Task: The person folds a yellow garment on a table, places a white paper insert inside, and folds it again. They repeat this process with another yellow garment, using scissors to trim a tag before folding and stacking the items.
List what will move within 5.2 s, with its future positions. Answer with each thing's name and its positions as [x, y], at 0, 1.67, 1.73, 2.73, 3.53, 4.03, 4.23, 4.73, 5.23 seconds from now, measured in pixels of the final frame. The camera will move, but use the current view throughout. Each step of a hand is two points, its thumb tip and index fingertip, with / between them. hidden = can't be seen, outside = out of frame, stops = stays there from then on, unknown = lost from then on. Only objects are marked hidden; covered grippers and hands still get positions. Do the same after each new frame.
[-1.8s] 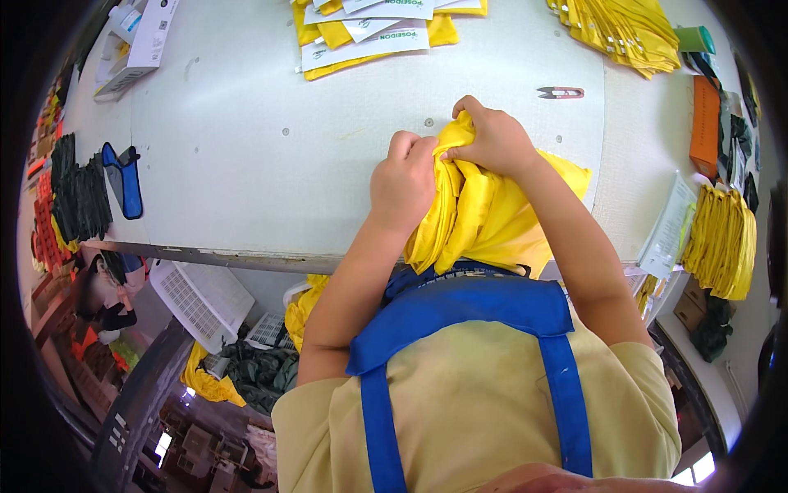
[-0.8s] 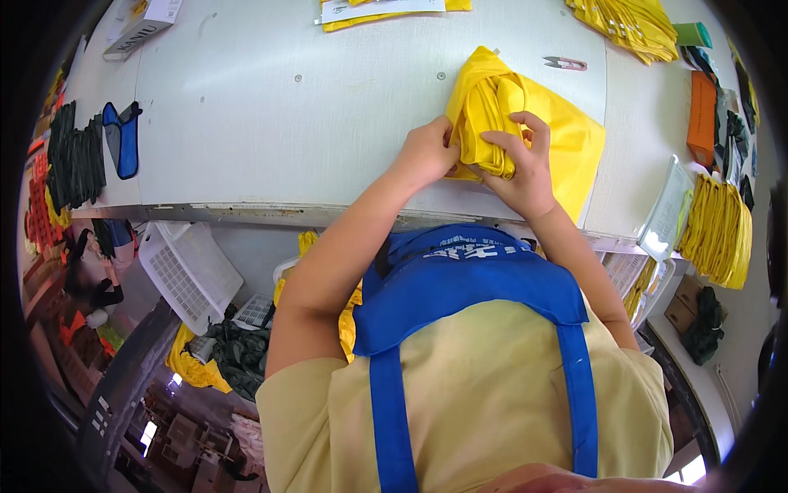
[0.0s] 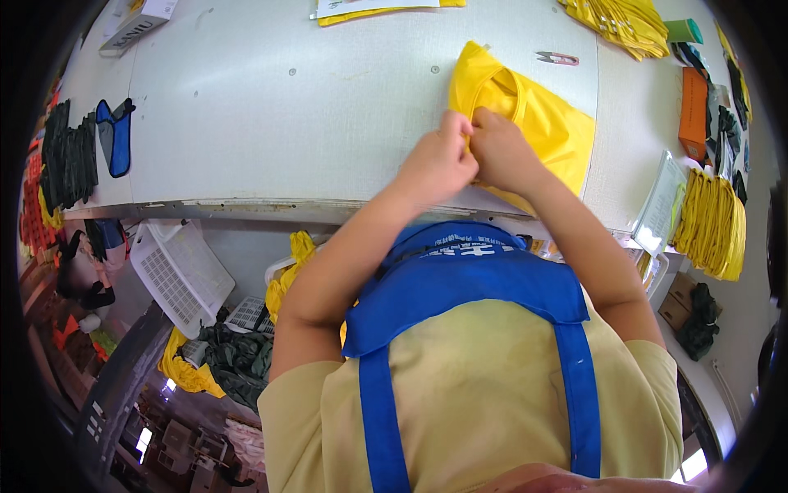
yellow zippered pouch with printed front: [529, 123] [518, 138] [516, 139] [518, 139] [496, 164] [504, 171] [507, 167] [503, 170] [597, 255]
left hand: [467, 156]/[460, 132] [473, 129]/[467, 129] [473, 128]/[466, 128] [470, 180]/[462, 179] [435, 159]/[429, 158] [466, 131]/[444, 119] [461, 126]/[444, 118] [476, 137]/[448, 123] [601, 282]/[612, 233]
right hand: [471, 156]/[471, 142] [487, 151]/[492, 113] [485, 169]/[488, 142] [484, 171]/[480, 167] [493, 110]/[497, 98] [512, 119]/[516, 108] [494, 159]/[497, 139] [499, 118]/[500, 112] [582, 289]/[623, 271]

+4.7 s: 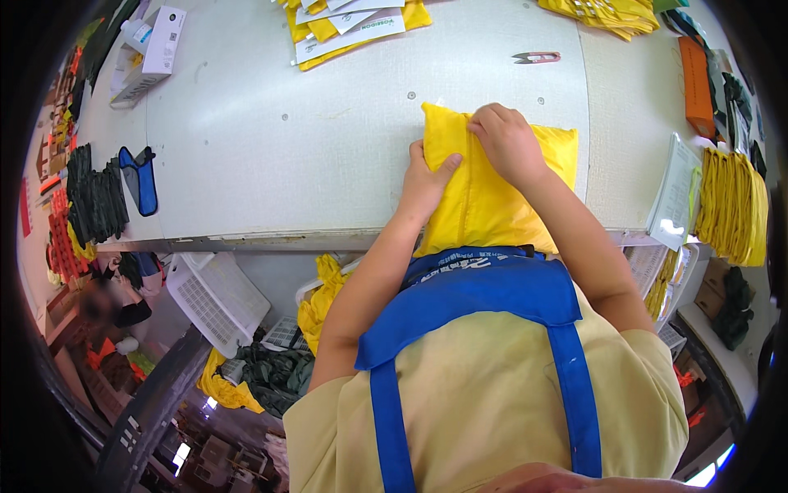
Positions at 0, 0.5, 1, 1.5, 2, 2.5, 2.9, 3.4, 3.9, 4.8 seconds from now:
yellow zippered pouch with printed front: [496, 182] [595, 260] [612, 288] [598, 245] [584, 241] [603, 243] [644, 263] [494, 199] [505, 177] [527, 124]
left hand: [459, 155]/[435, 143] [585, 292]/[602, 237] [528, 310]/[546, 291] [400, 306]/[396, 298] [377, 327]/[372, 319] [492, 293]/[492, 274] [596, 304]/[610, 254] [437, 237]/[444, 210] [430, 207]/[426, 195] [508, 235]/[507, 230]
right hand: [477, 133]/[477, 127] [572, 299]/[623, 275] [608, 336]/[610, 333] [581, 293]/[583, 288] [555, 267]/[557, 266] [597, 265]/[596, 267] [612, 311]/[623, 299] [505, 139]/[508, 133] [448, 234]/[452, 228] [506, 220]/[501, 184]

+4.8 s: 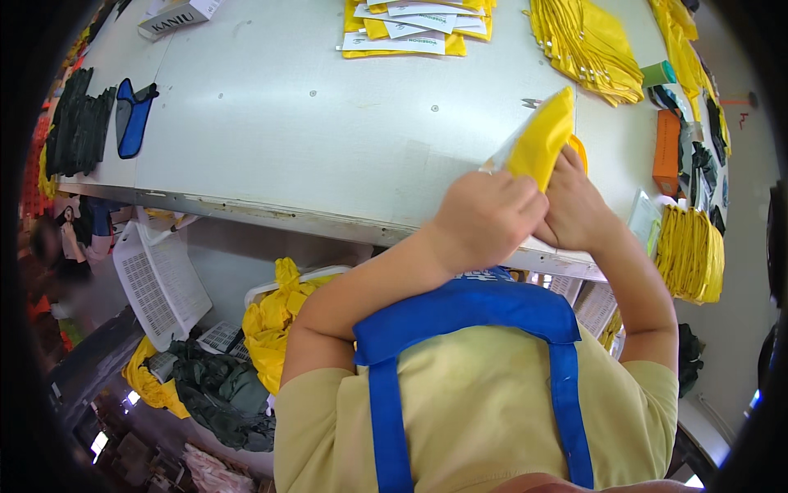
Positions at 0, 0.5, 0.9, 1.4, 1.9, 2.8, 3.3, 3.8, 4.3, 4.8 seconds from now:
yellow zippered pouch with printed front: [537, 145] [563, 200] [565, 209] [551, 215] [554, 219] [517, 196] [512, 194] [513, 194] [511, 193] [518, 195]
left hand: [526, 217]/[528, 210] [513, 216]/[515, 202] [526, 219]/[532, 210] [522, 248]/[534, 243] [510, 194]/[528, 193] [466, 185]/[458, 181] [460, 181]/[460, 179] [470, 180]/[462, 174] [483, 183]/[471, 178] [485, 181]/[481, 177]
right hand: [519, 211]/[516, 183] [560, 231]/[552, 206] [557, 240]/[550, 213] [536, 260]/[528, 239] [538, 215]/[525, 208] [480, 210]/[491, 170] [472, 200]/[502, 155] [464, 200]/[502, 152] [466, 196]/[500, 149] [471, 206]/[486, 169]

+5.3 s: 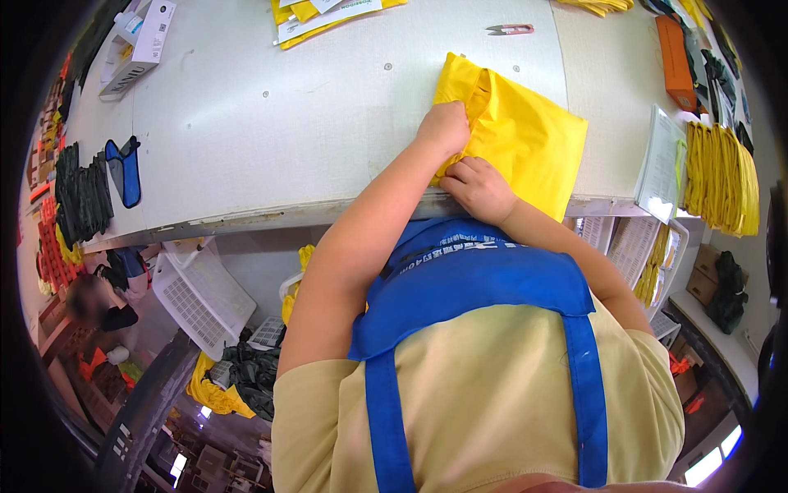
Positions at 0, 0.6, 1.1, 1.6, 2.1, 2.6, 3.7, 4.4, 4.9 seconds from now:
yellow zippered pouch with printed front: [510, 138] [508, 134] [507, 135] [508, 137] [509, 149] [620, 282] hidden hidden hidden
loose yellow rain garment: hidden hidden hidden hidden hidden hidden [348, 320] [353, 356] [228, 364]
left hand: [462, 117]/[460, 123] [481, 160]/[455, 118] [483, 179]/[469, 134] [481, 184]/[474, 137] [461, 120]/[453, 110] [567, 296]/[588, 258] [378, 292]/[355, 291] [351, 410]/[341, 395] [206, 486]/[192, 478]
right hand: [454, 191]/[447, 187] [473, 120]/[468, 111] [474, 109]/[472, 102] [482, 69]/[482, 65] [479, 187]/[501, 158] [613, 328]/[625, 313] [468, 417]/[435, 403] [314, 358]/[313, 329] [289, 428]/[243, 357]

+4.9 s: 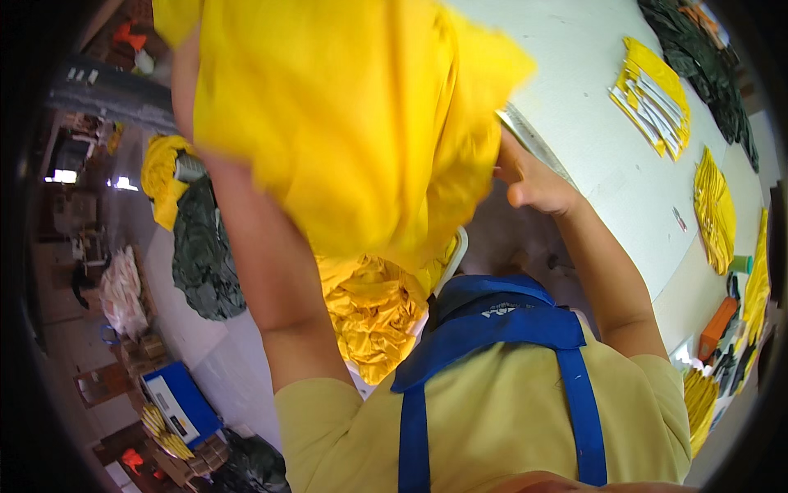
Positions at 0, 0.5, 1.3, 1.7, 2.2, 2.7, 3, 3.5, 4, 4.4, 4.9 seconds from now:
loose yellow rain garment: [351, 111] [717, 58] [645, 146] [657, 149] [674, 162] [677, 164] [677, 163] [676, 166] [673, 165] [680, 169] [683, 169]
red-handled thread snips: [680, 219] [680, 219] [680, 219] [685, 242] [678, 242] [680, 242] [678, 245] [677, 238] [685, 241] [697, 240] [699, 240]
right hand: [526, 193]/[480, 122] [696, 103]/[690, 80] [665, 243]/[655, 245] [679, 251]/[681, 247] [668, 246]/[674, 242] [670, 241]/[675, 238] [666, 246]/[673, 244] [669, 239]/[675, 237] [674, 247]/[676, 240] [690, 244]/[690, 239] [689, 246]/[693, 245]

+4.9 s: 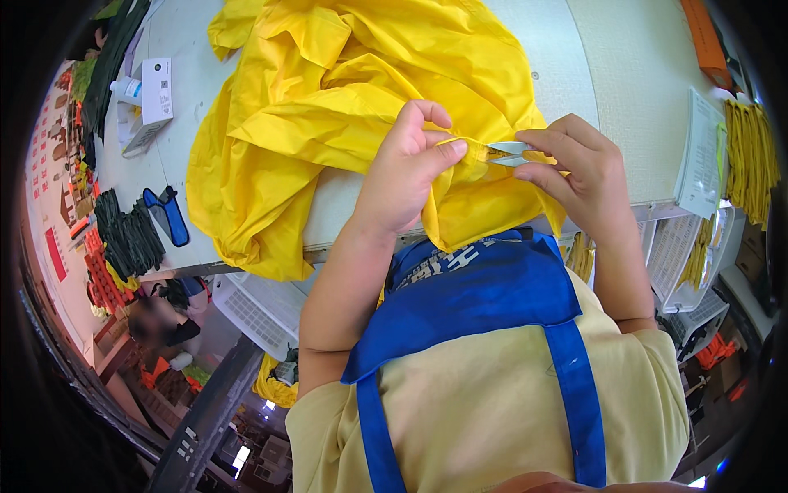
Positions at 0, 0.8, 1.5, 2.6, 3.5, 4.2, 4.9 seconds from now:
loose yellow rain garment: [357, 117] [359, 121] [346, 132] [351, 131] [361, 121] [361, 122] [369, 128]
red-handled thread snips: [522, 153] [514, 154] [526, 162] [516, 168] [599, 98] [551, 163] [513, 157]
left hand: [464, 143]/[451, 121] [465, 147]/[447, 128] [459, 144]/[448, 130] [461, 144]/[445, 133] [482, 156]/[471, 131] [482, 120]/[470, 116] [488, 116]/[478, 111]
right hand: [520, 176]/[530, 145] [515, 166]/[526, 136] [533, 179]/[526, 135] [514, 185]/[514, 147] [591, 109]/[584, 95] [545, 169]/[535, 146] [526, 169]/[513, 150]

